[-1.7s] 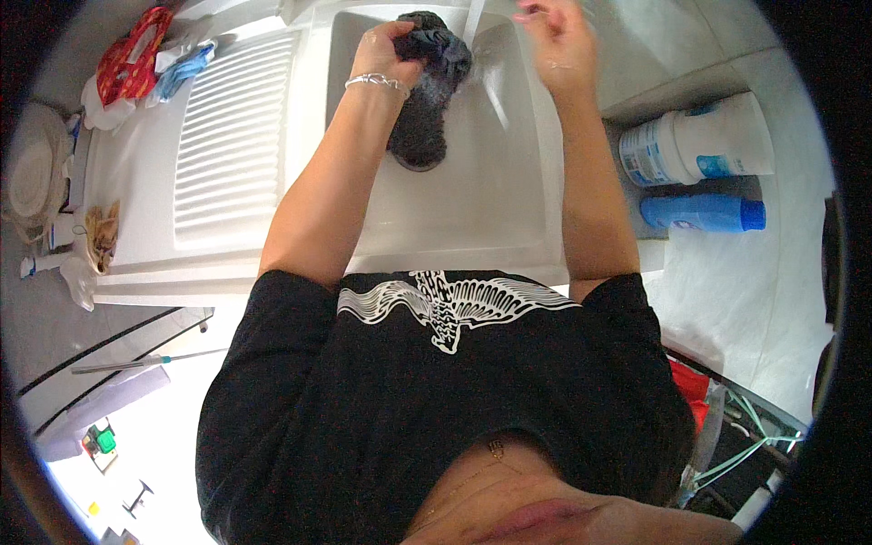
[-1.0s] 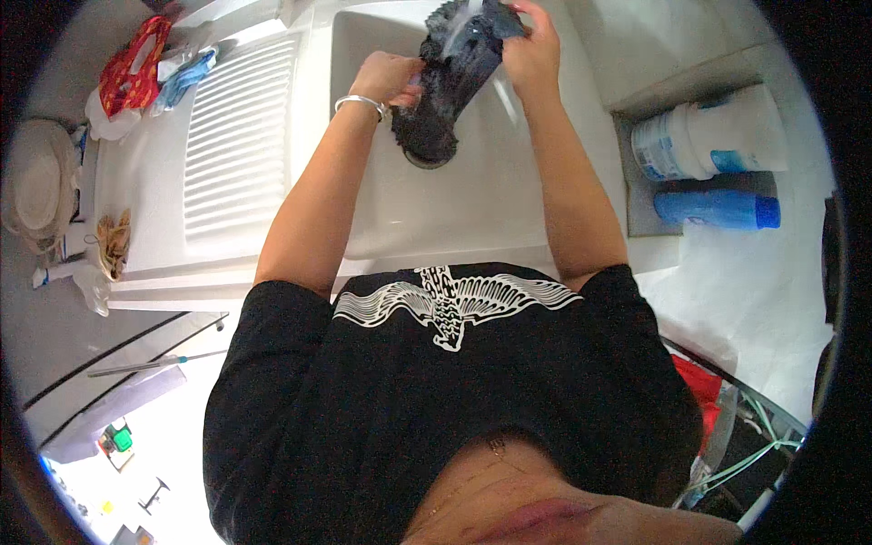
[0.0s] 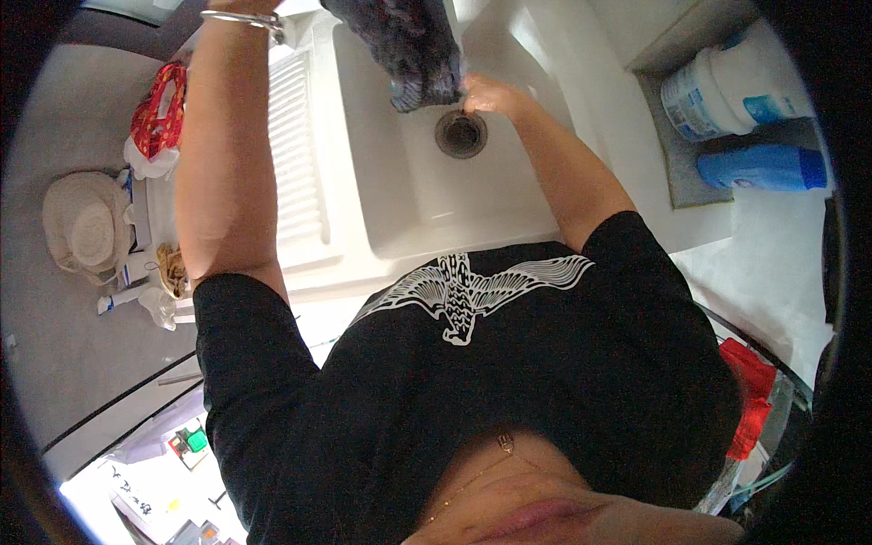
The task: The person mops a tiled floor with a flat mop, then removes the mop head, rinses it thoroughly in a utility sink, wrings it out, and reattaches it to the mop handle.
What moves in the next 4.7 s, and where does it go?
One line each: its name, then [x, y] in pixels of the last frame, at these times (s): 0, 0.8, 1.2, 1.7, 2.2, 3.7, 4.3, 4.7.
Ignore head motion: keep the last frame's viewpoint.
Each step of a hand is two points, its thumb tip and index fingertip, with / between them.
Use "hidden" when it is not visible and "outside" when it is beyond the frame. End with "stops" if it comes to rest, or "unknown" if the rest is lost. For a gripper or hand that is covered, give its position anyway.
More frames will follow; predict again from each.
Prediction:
dark gray chenille mop pad: [409, 48] [369, 34] [360, 57] [391, 90] [411, 118] [381, 118] [382, 120] [371, 123]
left hand: outside outside [271, 33]/[277, 19] [320, 85]/[314, 65] [353, 89]/[349, 76] [264, 111]/[269, 99] [271, 110]/[279, 100] [252, 119]/[254, 108]
right hand: [464, 111]/[457, 95] [435, 79]/[436, 76] [461, 80]/[456, 61] [475, 78]/[482, 66] [462, 104]/[455, 108] [497, 106]/[498, 98] [505, 123]/[497, 120] [520, 116]/[517, 104]

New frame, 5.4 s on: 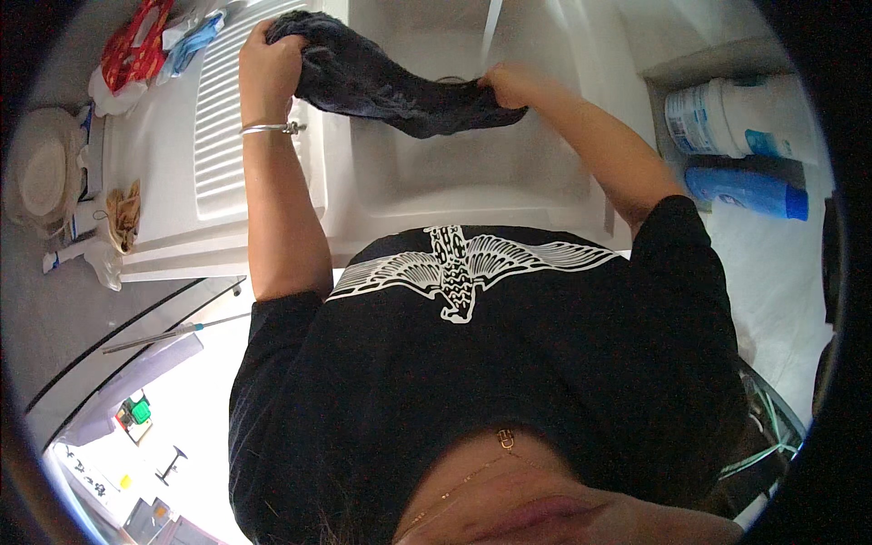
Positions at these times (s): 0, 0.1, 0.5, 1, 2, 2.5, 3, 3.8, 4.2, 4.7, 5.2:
dark gray chenille mop pad: [388, 89] [398, 81] [441, 78] [461, 83] [480, 75] [486, 62] [482, 58] [472, 76] [463, 67] [470, 47] [467, 54]
left hand: [293, 36]/[284, 23] [294, 38]/[286, 25] [348, 28]/[353, 13] [366, 21]/[376, 15] [489, 60]/[493, 25] [499, 49]/[493, 29] [414, 43]/[408, 46] [466, 29]/[463, 27] [462, 36]/[445, 25] [479, 48]/[453, 23] [432, 53]/[434, 26]
right hand: [499, 91]/[490, 90] [514, 80]/[506, 77] [545, 36]/[537, 16] [565, 68]/[540, 41] [496, 39]/[496, 31] [511, 46]/[473, 69] [512, 38]/[484, 32] [470, 118]/[471, 101] [495, 102]/[494, 89] [464, 65]/[457, 63] [536, 38]/[511, 27]

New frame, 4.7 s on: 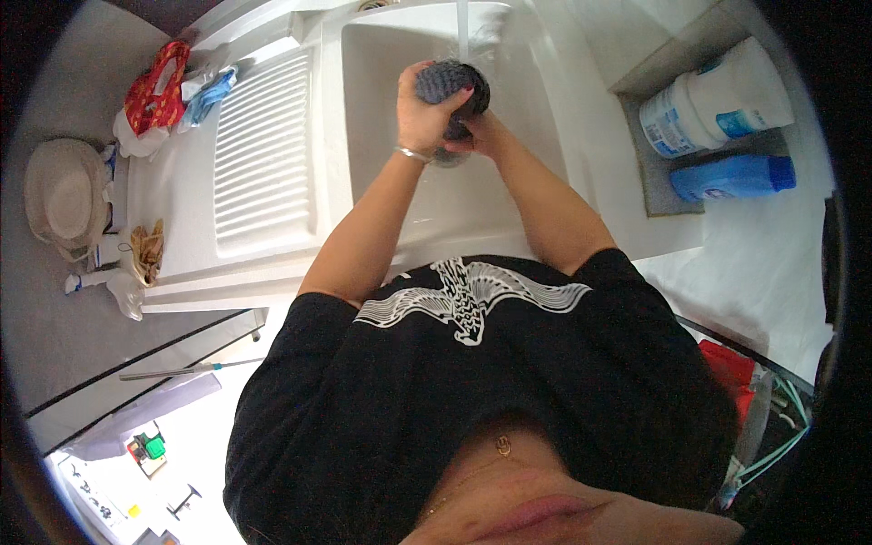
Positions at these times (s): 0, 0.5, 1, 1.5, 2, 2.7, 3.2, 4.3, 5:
dark gray chenille mop pad: [454, 90] [448, 97] [462, 100] [453, 118] [485, 114] [461, 108] [451, 102] [467, 131] [441, 117]
left hand: [459, 90]/[434, 70] [413, 99]/[415, 75] [422, 79]/[440, 88] [486, 99]/[486, 101] [489, 124]/[473, 113] [414, 119]/[425, 122] [417, 78]/[457, 87] [445, 103]/[454, 109] [429, 90]/[456, 95]
right hand: [451, 107]/[447, 106] [511, 73]/[487, 66] [491, 69]/[495, 53] [403, 184]/[399, 179] [379, 171]/[368, 165] [489, 51]/[497, 54] [456, 90]/[471, 64] [474, 107]/[469, 99] [447, 155]/[440, 124]

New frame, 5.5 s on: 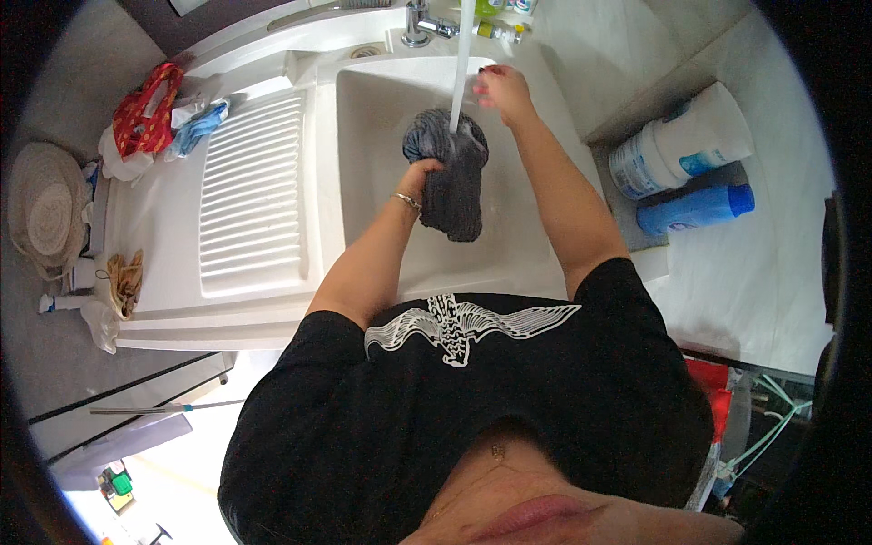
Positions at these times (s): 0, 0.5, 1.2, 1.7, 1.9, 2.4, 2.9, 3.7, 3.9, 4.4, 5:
dark gray chenille mop pad: [450, 170] [457, 187] [437, 183] [456, 142] [455, 155] [441, 161] [463, 110] [440, 162] [445, 183] [444, 109] [204, 446]
left hand: [441, 164]/[451, 165] [440, 160]/[447, 167] [440, 137]/[420, 152] [370, 77]/[424, 68] [434, 76]/[446, 79] [460, 142]/[437, 119] [457, 108]/[435, 85] [482, 150]/[465, 154] [478, 163]/[461, 154] [369, 118]/[347, 71] [205, 444]/[201, 423]
right hand: [480, 72]/[482, 72] [418, 19]/[425, 14] [431, 177]/[417, 182] [516, 162]/[453, 160] [467, 170]/[447, 181] [438, 190]/[447, 165] [512, 120]/[486, 92] [404, 238]/[392, 232] [405, 230]/[402, 227] [493, 46]/[473, 59] [151, 457]/[162, 461]

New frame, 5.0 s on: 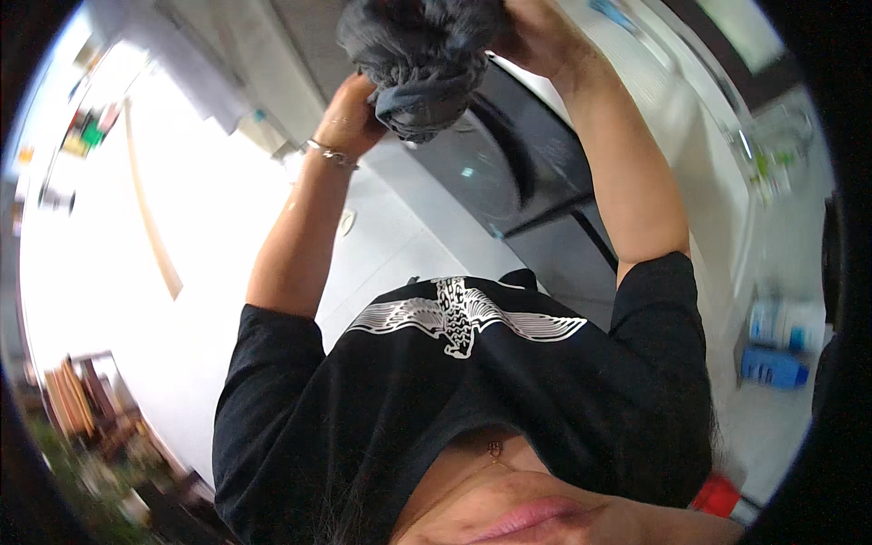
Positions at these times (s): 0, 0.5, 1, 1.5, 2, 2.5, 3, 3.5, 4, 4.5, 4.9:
dark gray chenille mop pad: [420, 57] [228, 237] [191, 268] [168, 280] [133, 295] [113, 291] [85, 301] [119, 252] [178, 230] [197, 226] [212, 265]
left hand: [380, 72]/[396, 65] [180, 201]/[199, 196] [135, 251]/[147, 241] [165, 314]/[167, 306] [116, 317]/[119, 306] [160, 262]/[163, 244] [179, 294]/[181, 295] [148, 265]/[167, 255] [242, 226]/[253, 233] [170, 302]/[170, 310] [168, 280]/[144, 288]
right hand: outside [223, 169]/[220, 151] [207, 247]/[204, 247] [129, 222]/[134, 231] [85, 284]/[94, 291] unknown

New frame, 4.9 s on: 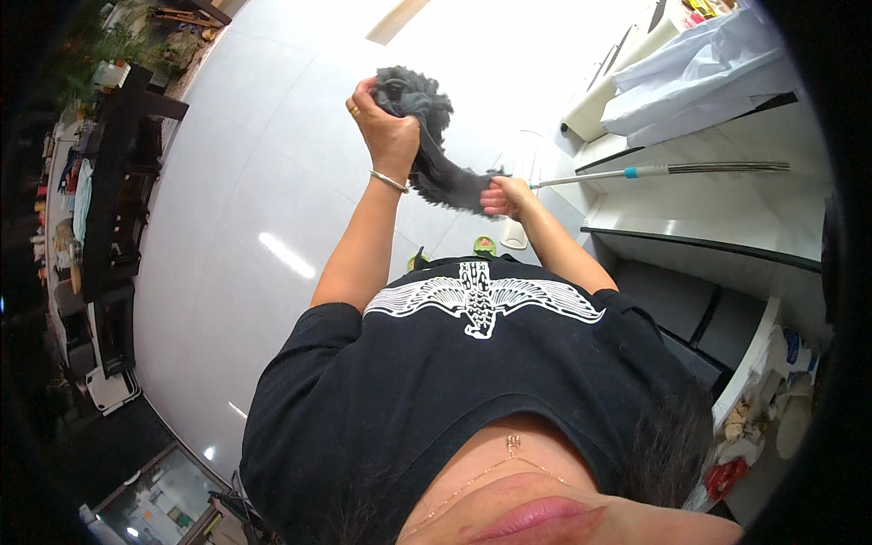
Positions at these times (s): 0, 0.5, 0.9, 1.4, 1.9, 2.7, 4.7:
dark gray chenille mop pad: [433, 153] [424, 161] [495, 187] [508, 205] [525, 249] [583, 280] [604, 441]
left hand: [400, 114]/[376, 83] [390, 147]/[378, 112] [399, 167]/[406, 161] [397, 168]/[408, 172] [477, 224]/[487, 173] [403, 222]/[428, 239] unknown
right hand: [491, 175]/[489, 187] [450, 146]/[446, 136] [512, 140]/[509, 133] [555, 157]/[528, 147] [567, 211]/[541, 199] [648, 258]/[630, 236] [577, 492]/[604, 488]

